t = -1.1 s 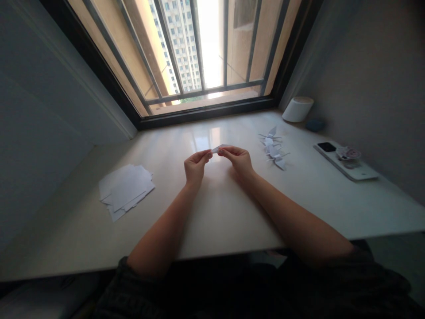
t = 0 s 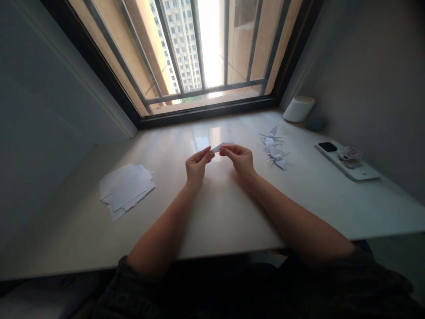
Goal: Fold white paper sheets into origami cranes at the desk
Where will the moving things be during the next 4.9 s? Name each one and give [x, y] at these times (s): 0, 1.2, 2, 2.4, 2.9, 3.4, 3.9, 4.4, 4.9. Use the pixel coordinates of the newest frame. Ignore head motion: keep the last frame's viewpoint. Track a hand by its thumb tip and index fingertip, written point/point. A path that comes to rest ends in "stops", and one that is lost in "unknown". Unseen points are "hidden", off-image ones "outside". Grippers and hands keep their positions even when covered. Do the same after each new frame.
partly folded white paper crane: [219, 148] [223, 149] [222, 150] [220, 149] [225, 150] [242, 139] [218, 155] [213, 152] [213, 150]
left hand: [213, 152]/[210, 147] [216, 153]/[216, 153] [220, 157]/[221, 161] [218, 156]/[219, 159] [222, 158]/[222, 161] [222, 159]/[220, 165] [212, 152]/[214, 154] [213, 153]/[213, 154] [217, 156]/[214, 152]
right hand: [222, 150]/[223, 148] [222, 150]/[235, 151] [221, 151]/[232, 152] [221, 149]/[230, 149] [220, 152]/[232, 151] [238, 139]/[250, 142] [216, 155]/[220, 151] [215, 155]/[216, 152] [218, 153]/[216, 149]

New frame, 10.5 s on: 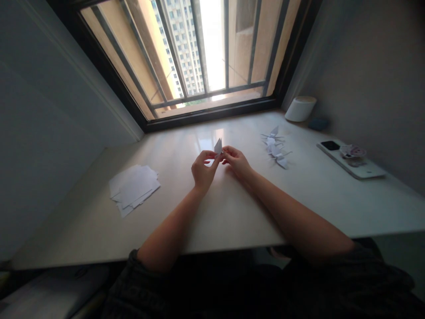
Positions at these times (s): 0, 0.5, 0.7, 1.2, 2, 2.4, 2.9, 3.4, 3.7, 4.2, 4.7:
partly folded white paper crane: [218, 148] [219, 147] [218, 147] [217, 152] [217, 154] [213, 152] stops
left hand: [222, 156]/[217, 156] [221, 155]/[217, 154] [219, 154]/[216, 153] [218, 155]/[217, 151] [217, 154]/[217, 157] [215, 152]/[214, 156] [214, 152]/[214, 156] [209, 150]/[209, 156] [209, 150]/[208, 155] [211, 152]/[208, 159] [213, 152]/[214, 158]
right hand: [220, 152]/[221, 154] [221, 150]/[221, 154] [221, 150]/[221, 153] [220, 151]/[219, 155] [219, 153]/[220, 159] [218, 153]/[217, 161] [215, 161]/[217, 164] [216, 157]/[216, 162] [215, 159]/[215, 160] stops

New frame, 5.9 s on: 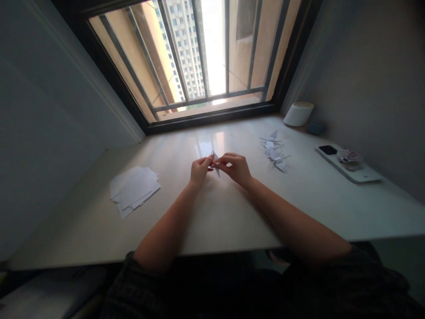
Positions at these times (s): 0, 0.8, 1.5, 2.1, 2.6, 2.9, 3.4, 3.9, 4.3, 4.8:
left hand: [213, 155]/[216, 162] [213, 155]/[216, 157] [214, 156]/[217, 157] [213, 155]/[215, 157] [213, 156]/[214, 156] [213, 155]/[214, 158] [211, 154]/[213, 156] stops
right hand: [214, 165]/[213, 164] [215, 161]/[217, 160] [217, 157]/[219, 157] [217, 157]/[218, 157] [216, 159]/[217, 162] [215, 159]/[217, 163] [215, 160]/[218, 166] [216, 157]/[219, 160] [213, 165]/[211, 162] [217, 165]/[212, 161]

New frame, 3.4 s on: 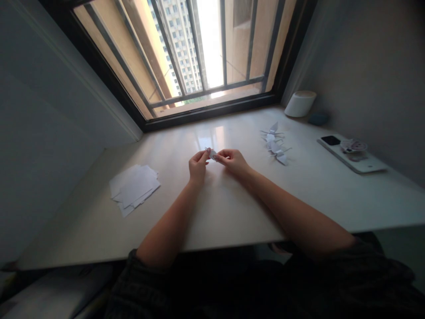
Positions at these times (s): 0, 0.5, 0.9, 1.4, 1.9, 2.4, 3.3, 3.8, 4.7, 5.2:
right hand: [214, 156]/[217, 161] [215, 153]/[218, 155] [212, 161]/[210, 158] [216, 161]/[211, 157] [214, 158]/[216, 161] [214, 159]/[215, 159] [218, 159]/[215, 159] [214, 156]/[216, 155] [216, 154]/[215, 150] [215, 157]/[215, 149]

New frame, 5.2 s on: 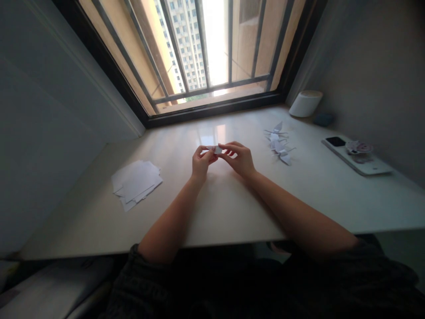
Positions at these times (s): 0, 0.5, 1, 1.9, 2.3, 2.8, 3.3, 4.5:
partly folded white paper crane: [216, 150] [216, 149] [216, 149] [219, 149] [219, 149] [221, 146] stops
left hand: [216, 147]/[211, 152] [210, 143]/[211, 152] [211, 144]/[214, 151] [219, 150]/[217, 145] [221, 152]/[218, 144] [222, 153]/[218, 145] [221, 151]/[220, 147] [218, 149]/[217, 148]

